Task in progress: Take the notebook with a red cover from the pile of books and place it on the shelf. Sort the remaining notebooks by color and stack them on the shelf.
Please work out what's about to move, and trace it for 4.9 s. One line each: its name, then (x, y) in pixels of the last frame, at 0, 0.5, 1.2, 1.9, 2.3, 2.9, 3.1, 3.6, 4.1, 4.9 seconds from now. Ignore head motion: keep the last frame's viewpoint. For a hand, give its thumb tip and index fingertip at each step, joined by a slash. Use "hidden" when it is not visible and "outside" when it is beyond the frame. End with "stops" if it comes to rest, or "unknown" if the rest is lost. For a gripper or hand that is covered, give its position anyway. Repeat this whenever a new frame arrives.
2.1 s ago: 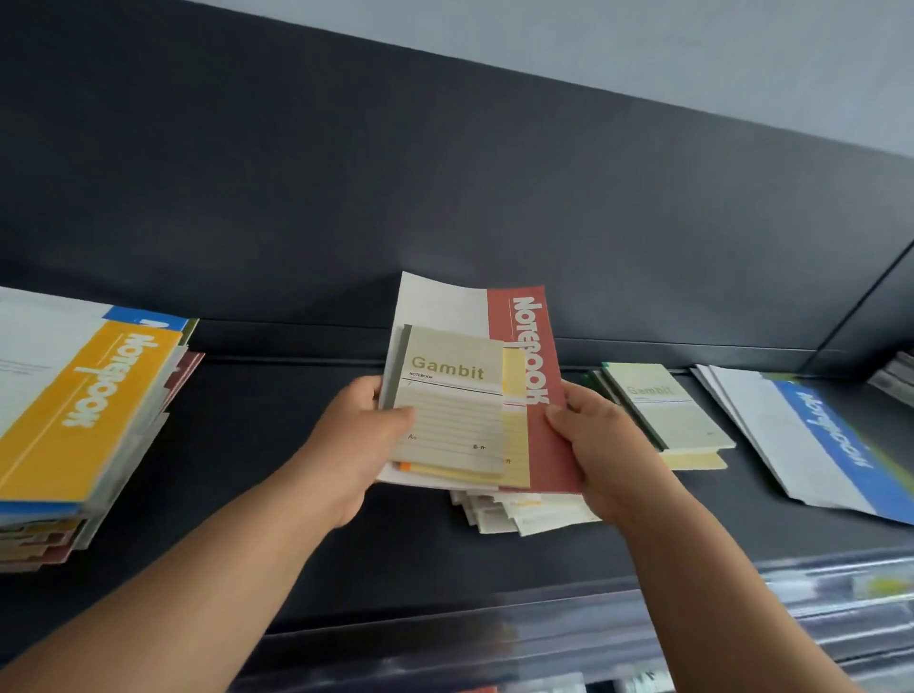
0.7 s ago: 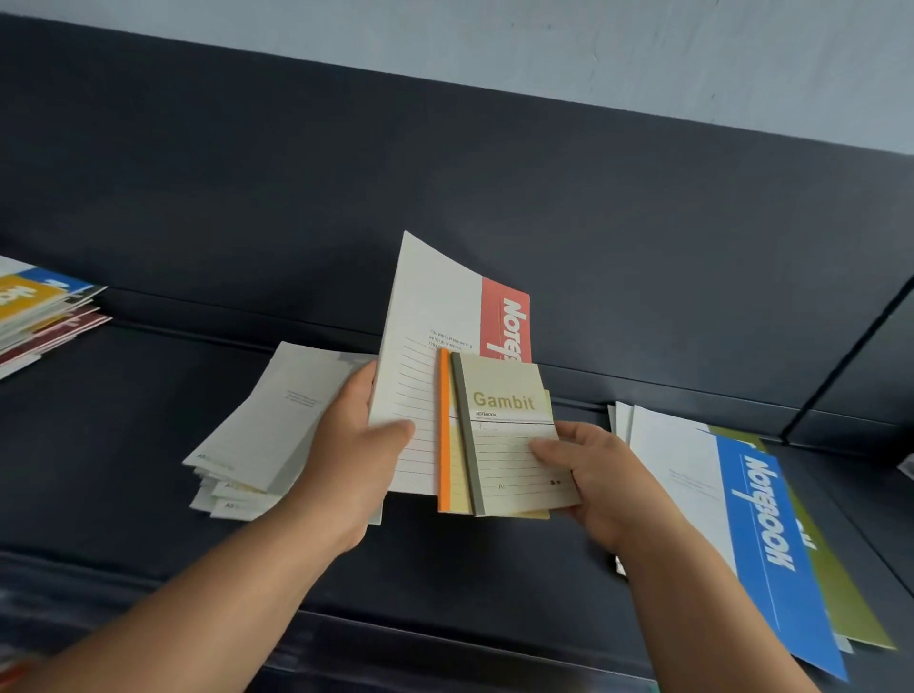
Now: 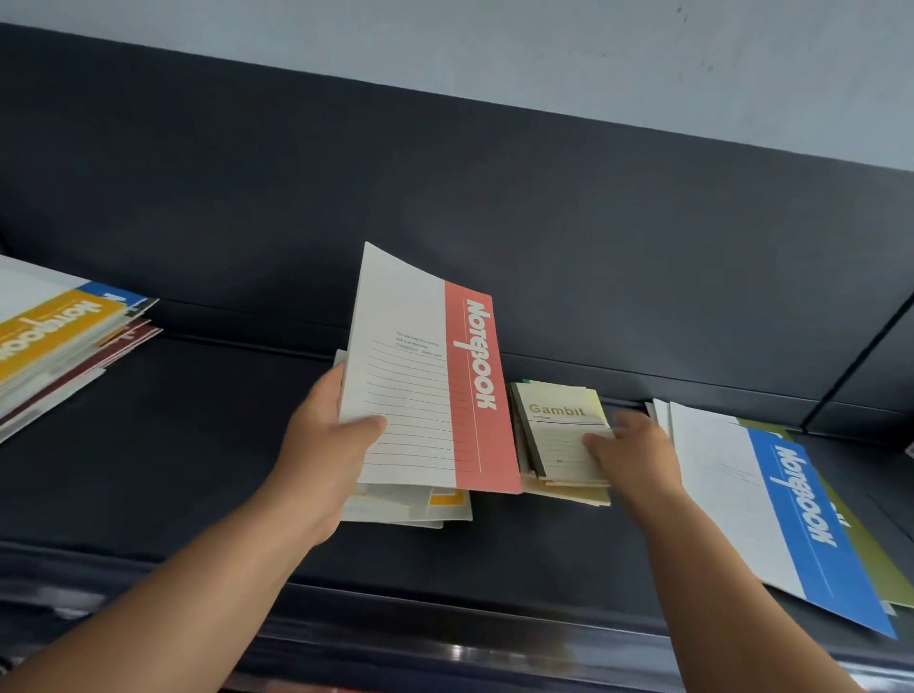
large red-banded notebooks: (428, 383) (486, 404) (753, 485) (746, 501) (752, 490) stops
yellow-banded notebook: (40, 317) (40, 317) (40, 317) (40, 317) (40, 317) (40, 317) (40, 317) (40, 317) (40, 317) (62, 360)
large blue-banded notebook: (79, 287) (79, 287) (79, 287) (79, 287) (79, 287) (79, 287) (79, 287) (79, 287) (79, 287) (59, 282)
left hand: (382, 418)/(390, 360) (416, 429)/(425, 384) (706, 472)/(720, 450) (747, 508)/(713, 478) (713, 484)/(668, 414) (201, 470)/(147, 389) outside outside outside outside
right hand: (593, 438)/(599, 431) (539, 443)/(547, 438) (863, 517)/(871, 511) (840, 524)/(852, 505) (733, 462)/(749, 416) (303, 443)/(332, 378) (143, 460)/(191, 384) outside/(48, 344) (15, 364)/(67, 317) (35, 340)/(79, 341)

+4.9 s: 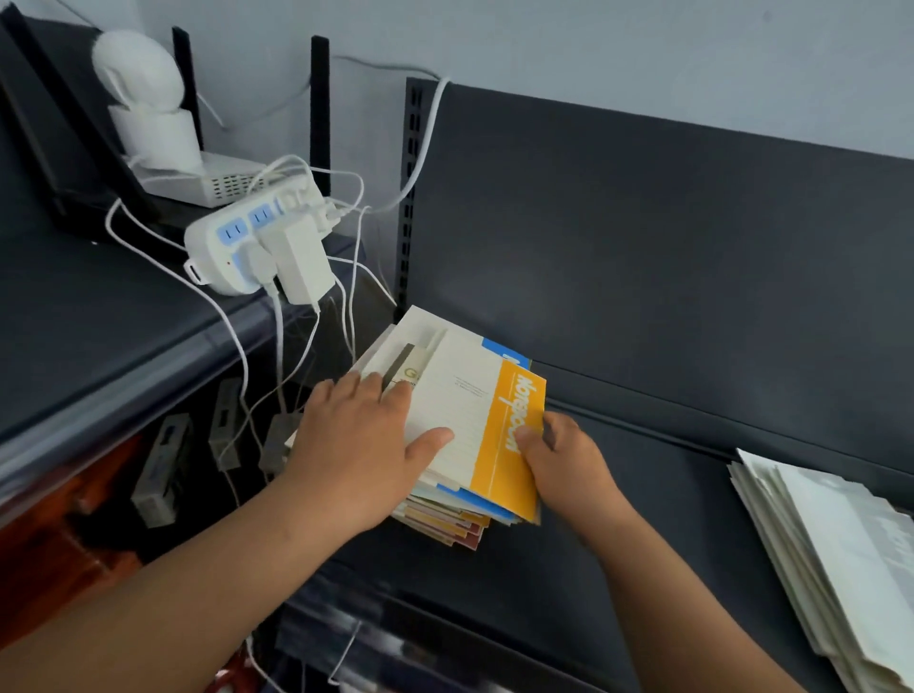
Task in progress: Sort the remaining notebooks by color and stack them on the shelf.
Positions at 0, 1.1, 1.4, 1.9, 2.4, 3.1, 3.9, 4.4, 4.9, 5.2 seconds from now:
yellow-banded notebook: (474, 421) (533, 461) (524, 458) (582, 437) (755, 495) outside outside stops
gray-banded notebooks: hidden hidden (492, 372) (541, 338) (682, 364) (832, 456) (894, 501) outside outside (862, 514)
small beige Gambit notebook: (408, 367) (465, 390) (460, 399) (505, 386) (677, 455) outside outside outside outside outside
large blue-banded notebook: (471, 340) (486, 356) (503, 362) (564, 320) (675, 346) (830, 396) (858, 399) outside outside outside
left hand: (452, 420)/(408, 380) (466, 426)/(470, 371) (450, 415)/(460, 364) (471, 399)/(464, 338) (683, 481)/(694, 479) (853, 534)/(855, 500) (869, 547)/(873, 518) outside outside (884, 556)/(879, 526)
right hand: (518, 421)/(527, 417) (560, 470)/(575, 453) (547, 478)/(547, 471) (608, 477)/(607, 444) (791, 541)/(783, 493) outside outside outside outside outside

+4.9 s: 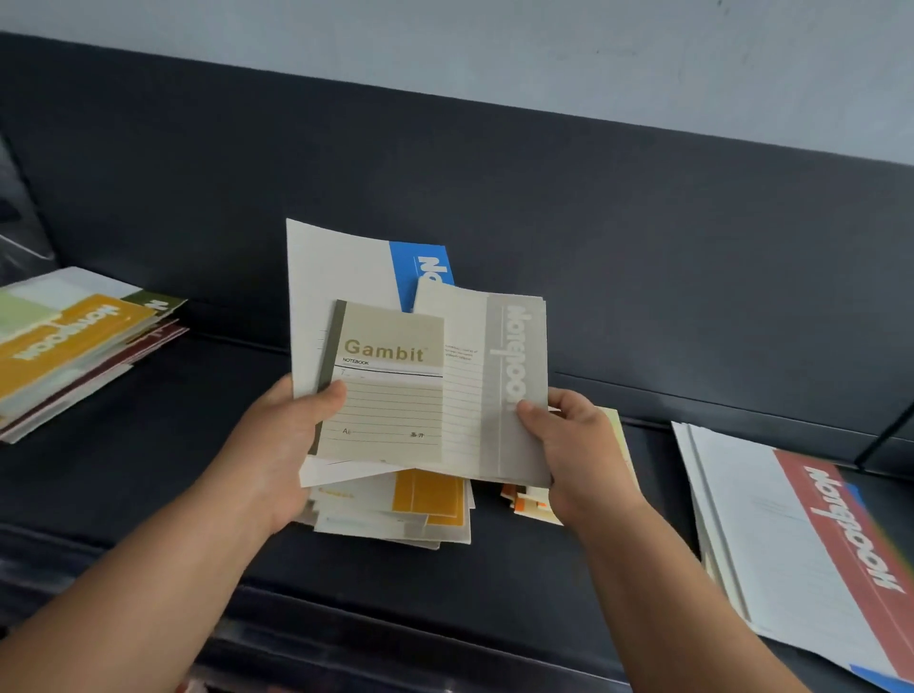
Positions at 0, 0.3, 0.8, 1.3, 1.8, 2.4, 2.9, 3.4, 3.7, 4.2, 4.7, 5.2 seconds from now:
gray-banded notebooks: (483, 383) (414, 391) (402, 429) (403, 419) stops
small beige Gambit notebook: (383, 386) (276, 382) (257, 368) (412, 409) (574, 438) (570, 461) stops
large blue-banded notebook: (364, 293) (260, 289) (264, 291) (394, 315) (454, 339) (543, 366) (754, 464) (746, 529) (753, 525) (809, 525) stops
left hand: (350, 385)/(358, 368) (231, 382)/(240, 361) (214, 370)/(224, 348) (353, 368)/(363, 357) (413, 352)/(433, 346) (501, 367)/(514, 362) (763, 480)/(753, 460) (772, 543)/(713, 500) (785, 543)/(745, 476) (489, 470)/(452, 385) outside outside
right hand: (520, 399)/(521, 393) (463, 403)/(462, 394) (448, 421)/(452, 399) (426, 408)/(497, 366) (599, 435)/(609, 412) (675, 408)/(636, 418) (908, 548)/(883, 512) (913, 593)/(899, 567) (884, 557)/(885, 524) (573, 475)/(581, 423) (161, 497)/(199, 427) (71, 395)/(119, 354)

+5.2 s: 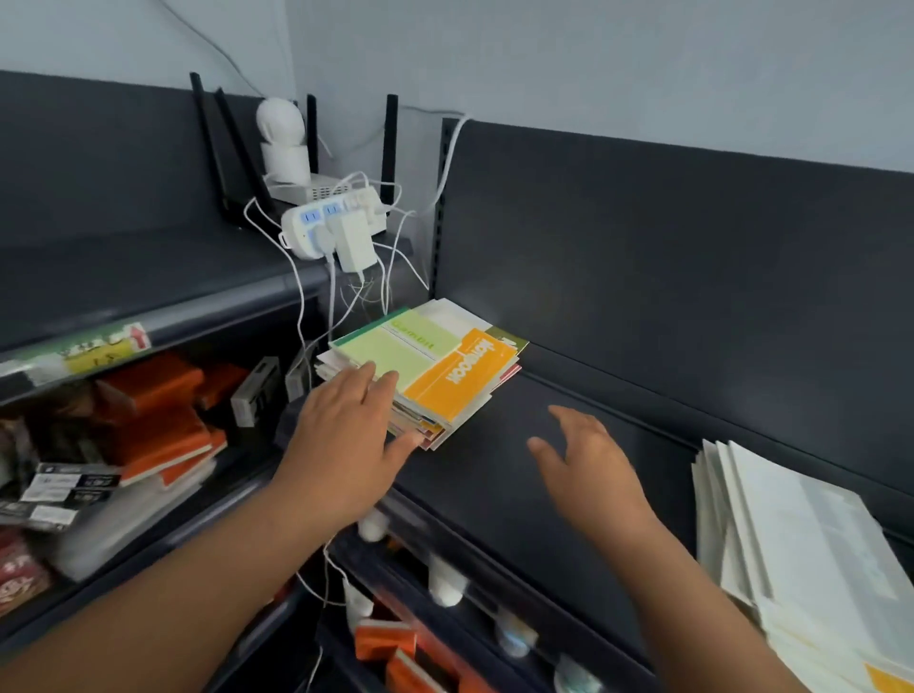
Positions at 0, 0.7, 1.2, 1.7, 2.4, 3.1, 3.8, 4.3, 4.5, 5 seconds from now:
small green Gambit notebook: (396, 347) (396, 347) (462, 391) (485, 403) (537, 432) outside outside outside outside outside
bunch of yellow-banded notebooks: (454, 372) (454, 372) (457, 332) (488, 341) (525, 372) outside outside outside outside outside
small light-blue Gambit notebook: hidden hidden hidden hidden (507, 344) (828, 500) outside outside outside (893, 461)
left hand: (422, 424)/(393, 356) (425, 346)/(406, 329) (438, 355)/(420, 360) (455, 362)/(457, 348) (499, 380)/(511, 384) (872, 628)/(899, 596) outside outside outside outside
right hand: (533, 435)/(551, 401) (488, 368)/(486, 395) (476, 374)/(476, 391) (509, 398)/(514, 393) (573, 437)/(581, 427) outside outside outside outside outside

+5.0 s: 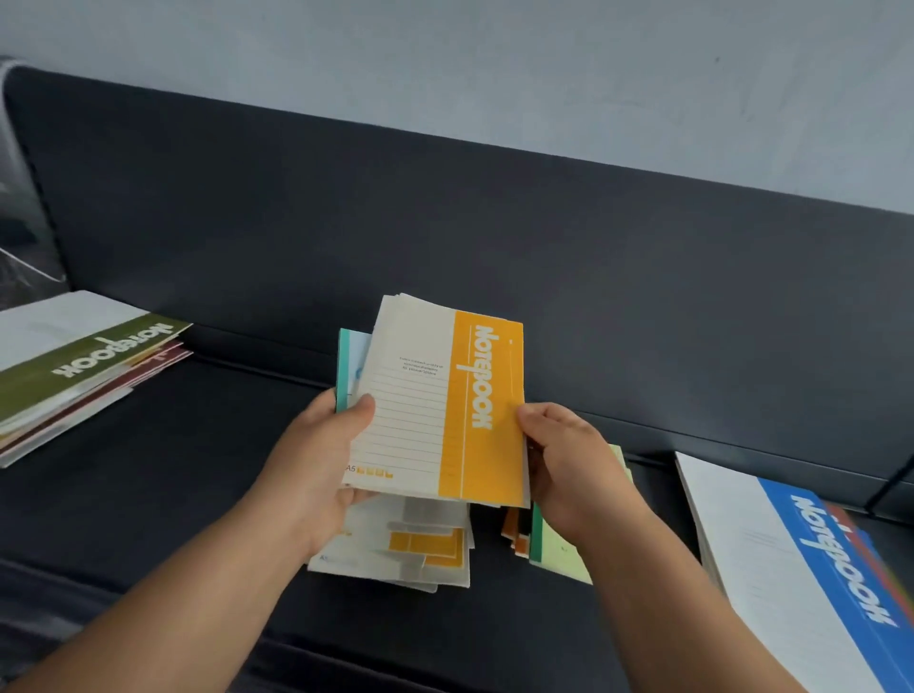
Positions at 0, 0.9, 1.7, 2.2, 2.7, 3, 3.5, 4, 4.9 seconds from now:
bunch of yellow-banded notebooks: (440, 403) (316, 359) (361, 371) (345, 374) (333, 372) (335, 391) (351, 400) (361, 514) (376, 538)
gray-banded notebook: hidden (552, 346) (487, 368) (524, 351) (403, 394) (409, 413) (436, 422) (422, 457) (420, 447)
small light-blue Gambit notebook: (353, 364) (234, 326) (269, 336) (251, 338) (285, 341) (288, 349) (281, 367) (271, 355) (572, 460)
left hand: (377, 397)/(390, 384) (264, 357)/(272, 343) (316, 382)/(317, 360) (300, 384)/(294, 361) (326, 371)/(328, 361) (303, 384)/(319, 368) (277, 371)/(284, 357) (258, 359)/(263, 340) (574, 502)/(540, 432)
right hand: (519, 405)/(502, 415) (534, 369)/(529, 373) (491, 367)/(492, 378) (560, 357)/(562, 358) (434, 404)/(441, 402) (428, 429)/(434, 415) (456, 424)/(461, 413) (444, 450)/(471, 410) (598, 478)/(609, 444)

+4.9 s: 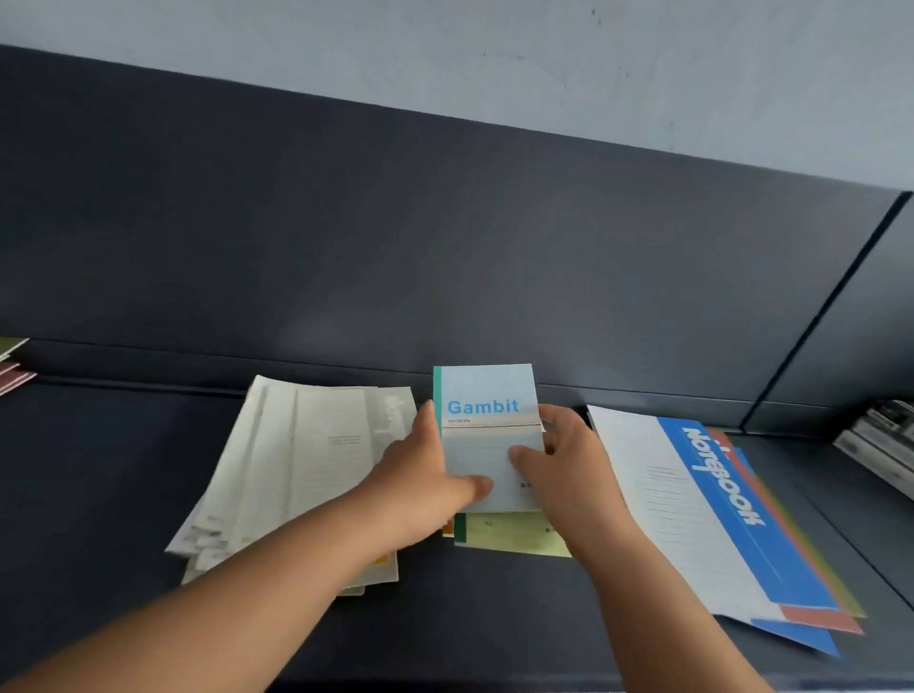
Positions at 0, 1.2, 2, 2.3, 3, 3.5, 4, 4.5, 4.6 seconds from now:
small light-blue Gambit notebook: (490, 436) (509, 462) hidden hidden hidden hidden hidden hidden hidden
left hand: (495, 477)/(457, 411) (257, 518)/(206, 438) outside outside outside outside outside outside outside
right hand: (517, 448)/(525, 413) (347, 509)/(349, 440) outside outside outside outside outside outside outside

